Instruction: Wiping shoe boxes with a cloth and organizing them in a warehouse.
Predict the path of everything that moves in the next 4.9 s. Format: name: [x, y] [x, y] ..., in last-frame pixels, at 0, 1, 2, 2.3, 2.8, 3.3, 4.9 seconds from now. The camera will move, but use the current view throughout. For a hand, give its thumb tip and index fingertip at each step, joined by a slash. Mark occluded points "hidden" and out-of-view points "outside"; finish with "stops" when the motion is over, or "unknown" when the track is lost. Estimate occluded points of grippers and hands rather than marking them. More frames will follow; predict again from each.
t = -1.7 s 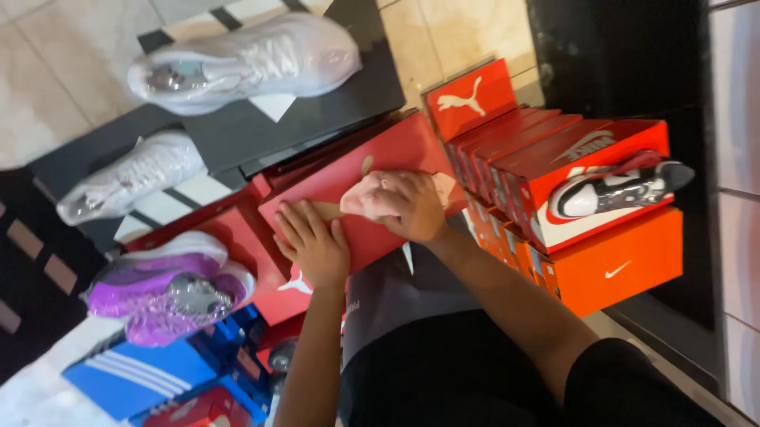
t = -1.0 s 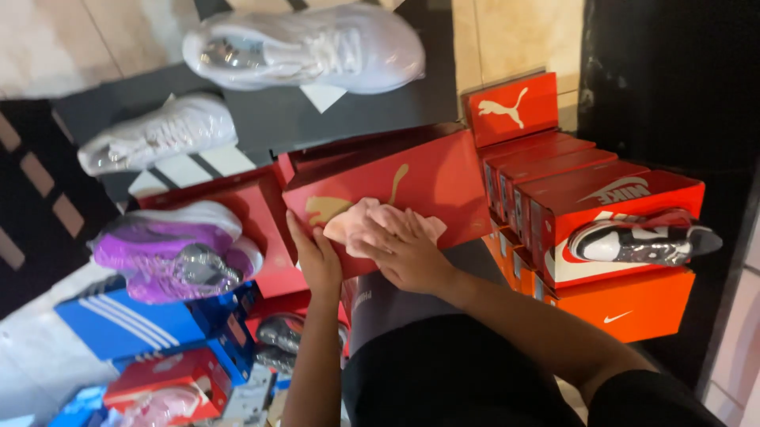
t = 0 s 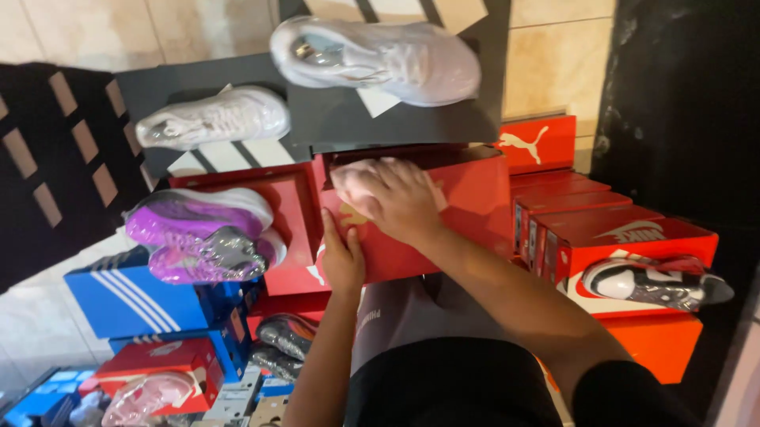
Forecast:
pink cloth: [370, 184] [367, 270] [404, 374] [485, 300] [432, 268] [479, 197] [498, 236]
red Puma shoe box with gold logo: [416, 216] [434, 182] [434, 182] [434, 182] hidden hidden hidden
red Puma shoe box with white logo: [297, 275] [314, 256] [295, 355] [396, 267] [408, 240] [404, 251] [408, 233]
left hand: [352, 230]/[323, 209] [283, 261]/[262, 261] [235, 394]/[200, 380] [319, 307]/[267, 290] [324, 253]/[302, 223] [328, 262]/[302, 231] [333, 240]/[317, 212]
right hand: [360, 198]/[358, 173] [361, 256]/[359, 250] [395, 351]/[388, 335] [484, 298]/[481, 281] [424, 275]/[406, 262] [423, 199]/[423, 171] [480, 240]/[518, 198]

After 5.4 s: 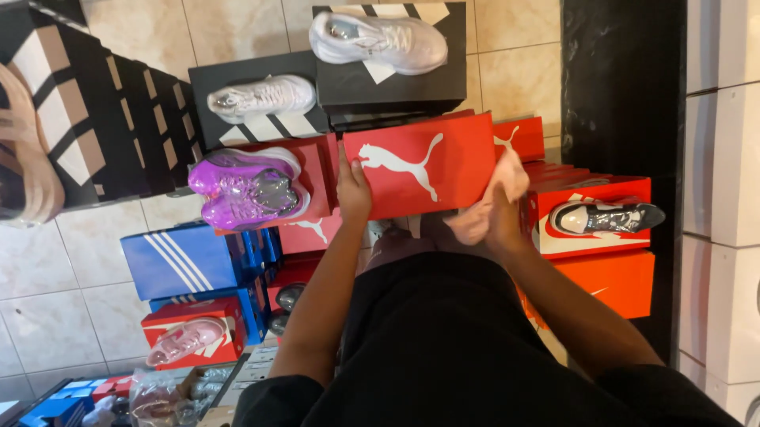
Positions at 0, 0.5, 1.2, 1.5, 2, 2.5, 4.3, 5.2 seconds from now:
pink cloth: [496, 196] [378, 219] [343, 168] [349, 124] [367, 216] [407, 58] [452, 82] [339, 191]
red Puma shoe box with white logo: [418, 166] [415, 155] [412, 154] [415, 153] [420, 159] [431, 122] [421, 110] [414, 161]
left hand: [357, 157]/[344, 144] [352, 160]/[338, 142] [330, 178]/[319, 166] [333, 134]/[328, 131] [345, 214]/[344, 213] [374, 64]/[369, 35] [472, 92]/[474, 71] [338, 184]/[328, 164]
right hand: [500, 177]/[504, 188] [373, 211]/[364, 214] [441, 177]/[474, 129] [438, 181]/[482, 122] [474, 167]/[492, 135] [498, 97]/[500, 65] [489, 107]/[493, 86] [458, 161]/[481, 143]

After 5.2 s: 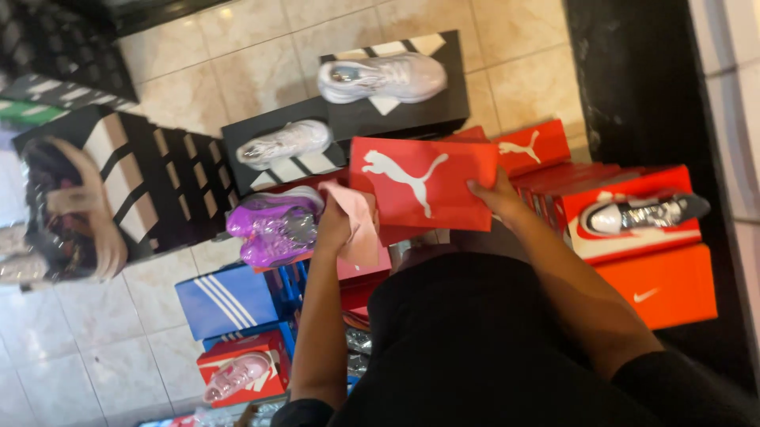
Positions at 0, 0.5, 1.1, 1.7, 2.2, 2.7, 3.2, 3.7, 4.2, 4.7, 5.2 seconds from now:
pink cloth: [356, 223] [441, 246] [500, 197] [493, 173] [512, 168] [514, 169] [513, 149] [531, 61] [430, 195] [400, 267] [378, 253]
red Puma shoe box with white logo: [423, 187] [527, 168] [541, 130] [522, 147] [536, 146] stops
red Puma shoe box with white logo: [362, 267] [362, 267] [362, 267] [362, 267] [362, 267] [362, 267] [362, 267] [362, 267] [362, 267] [333, 255] [359, 243]
left hand: [354, 217]/[343, 199] [425, 212]/[422, 206] [497, 190]/[485, 190] [482, 165]/[484, 173] [496, 158]/[495, 168] [507, 160]/[504, 170] [502, 145]/[497, 155] [526, 69]/[525, 74] [374, 229]/[375, 220] [315, 277]/[307, 276] [326, 259]/[307, 263]
right hand: [464, 182]/[486, 161] [621, 132]/[617, 131] [606, 64]/[599, 74] [566, 126]/[565, 135] [575, 128]/[574, 135] [578, 124]/[575, 131] [561, 123]/[576, 114] [534, 79]/[532, 79] [443, 212]/[443, 193] [386, 264]/[395, 260] [361, 248]/[372, 248]

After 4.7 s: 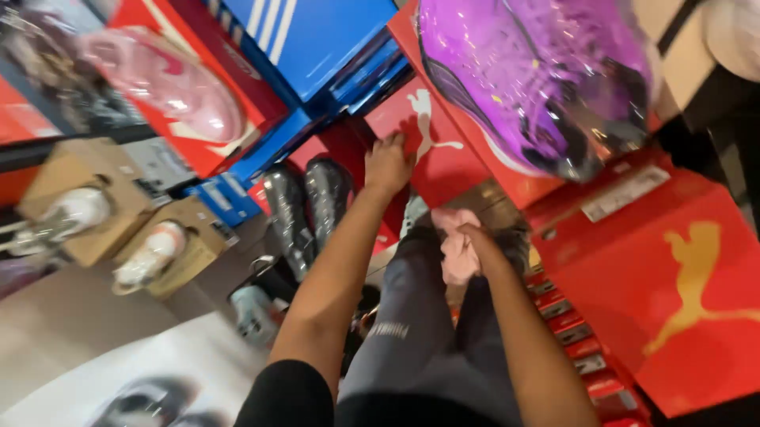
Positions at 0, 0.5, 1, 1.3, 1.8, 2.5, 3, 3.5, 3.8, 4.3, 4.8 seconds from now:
pink cloth: [457, 243] [468, 213] [486, 259] [509, 362] outside outside [746, 239] outside outside outside outside
red Puma shoe box with white logo: [430, 142] [439, 152] [452, 186] [439, 261] outside outside outside outside [757, 374] outside outside
left hand: [414, 155]/[404, 137] [423, 135]/[403, 108] [426, 163]/[416, 128] [422, 229]/[397, 180] [715, 402]/[747, 319] [732, 293]/[694, 232] [744, 301]/[697, 235] [748, 303]/[712, 242] [681, 267]/[661, 227] [702, 293]/[685, 234] outside/[739, 252]
right hand: [456, 227]/[459, 229] [468, 190]/[466, 197] [496, 246]/[493, 243] [526, 344]/[513, 339] outside [687, 341]/outside [747, 246]/outside outside outside [696, 395]/[736, 349] outside

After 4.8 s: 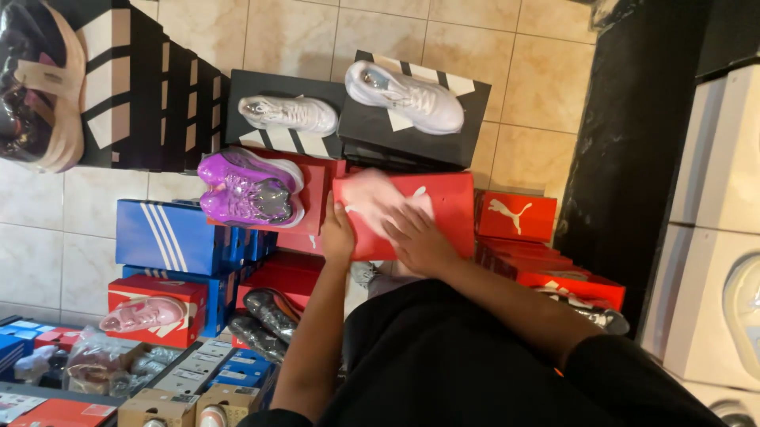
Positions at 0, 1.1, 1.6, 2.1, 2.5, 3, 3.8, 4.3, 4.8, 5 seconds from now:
pink cloth: [380, 198] [433, 245] [442, 247] [360, 289] [326, 242] [339, 226] [319, 275] [407, 161] [434, 169] [430, 166]
red Puma shoe box with white logo: [404, 216] [404, 208] [401, 211] [399, 213] [403, 210] [403, 215] [415, 238] [411, 194] stops
left hand: [338, 204]/[331, 193] [341, 198]/[335, 188] [338, 200]/[332, 190] [340, 233]/[329, 211] [328, 234]/[310, 220] [333, 212]/[328, 204] [322, 223]/[326, 222] [418, 154]/[428, 138] [469, 161]/[473, 145] [465, 161]/[472, 152]
right hand: [397, 242]/[384, 218] [441, 259]/[431, 243] [454, 238]/[454, 255] [366, 276]/[362, 282] [424, 237]/[437, 218] [408, 236]/[443, 189] [499, 236]/[499, 230] [480, 185]/[492, 160] [473, 188]/[488, 163] [479, 191]/[492, 162]

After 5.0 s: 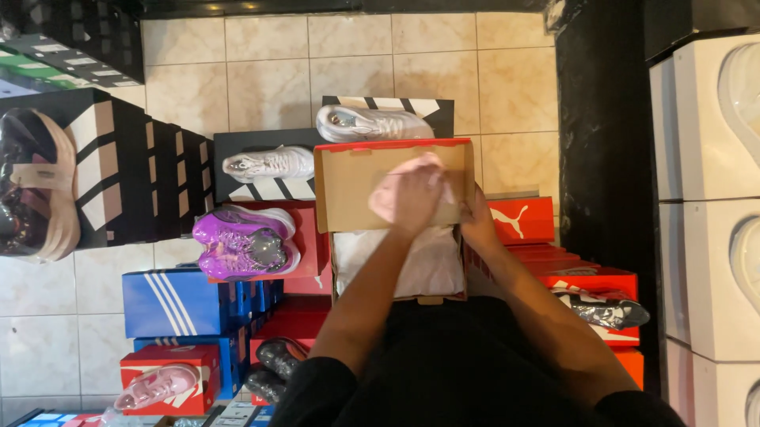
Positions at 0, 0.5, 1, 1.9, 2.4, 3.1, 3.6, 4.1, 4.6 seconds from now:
pink cloth: [406, 190] [418, 193] [428, 193] [302, 310] [321, 320] [512, 234] [492, 221] [490, 241] [493, 234]
red Puma shoe box with white logo: [395, 222] [391, 222] [396, 224] [396, 262] [396, 274] [581, 207] [531, 201] [523, 223] [523, 219]
left hand: [438, 179]/[443, 169] [451, 190]/[454, 178] [464, 181]/[469, 195] [308, 277]/[303, 267] [355, 288]/[341, 274] [557, 196]/[520, 205] [500, 194]/[494, 209] [497, 222]/[486, 228] [502, 215]/[490, 221]
right hand: [460, 204]/[467, 175] [458, 204]/[465, 178] [457, 205]/[467, 179] [449, 252]/[466, 238] [437, 259]/[458, 245] [642, 191]/[638, 196] [572, 183]/[571, 193] [559, 213]/[560, 218] [556, 212]/[558, 218]

